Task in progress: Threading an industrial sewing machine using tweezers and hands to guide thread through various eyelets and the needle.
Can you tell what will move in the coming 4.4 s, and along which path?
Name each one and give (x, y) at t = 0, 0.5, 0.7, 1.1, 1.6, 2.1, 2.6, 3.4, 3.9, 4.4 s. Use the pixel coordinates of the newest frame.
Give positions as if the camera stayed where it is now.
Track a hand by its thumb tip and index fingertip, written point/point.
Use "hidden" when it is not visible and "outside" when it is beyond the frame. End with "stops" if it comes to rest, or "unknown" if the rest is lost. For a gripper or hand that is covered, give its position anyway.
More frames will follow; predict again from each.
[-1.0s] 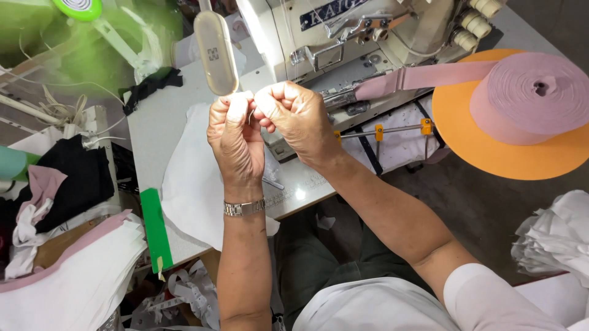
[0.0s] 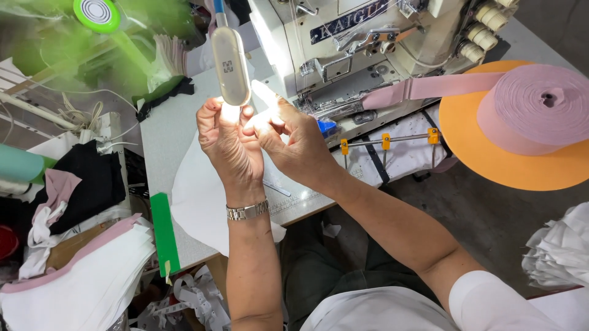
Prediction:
thin metal sewing needle: (244, 115) (246, 117) (246, 117) (244, 116) (243, 115) (243, 116) (242, 121) hidden hidden (462, 243)
left hand: (230, 101)/(221, 102) (236, 105)/(223, 107) (238, 106)/(225, 107) (233, 104)/(222, 108) (230, 101)/(222, 104) (230, 101)/(224, 107) (229, 103)/(221, 111) (365, 253)/(362, 252) (315, 244)/(313, 238) (472, 253)/(474, 256)
right hand: (263, 128)/(261, 91) (261, 129)/(259, 91) (259, 127)/(253, 98) (265, 125)/(258, 91) (265, 123)/(261, 86) (259, 128)/(256, 91) (258, 133)/(254, 97) (386, 277)/(384, 269) outside outside/(497, 330)

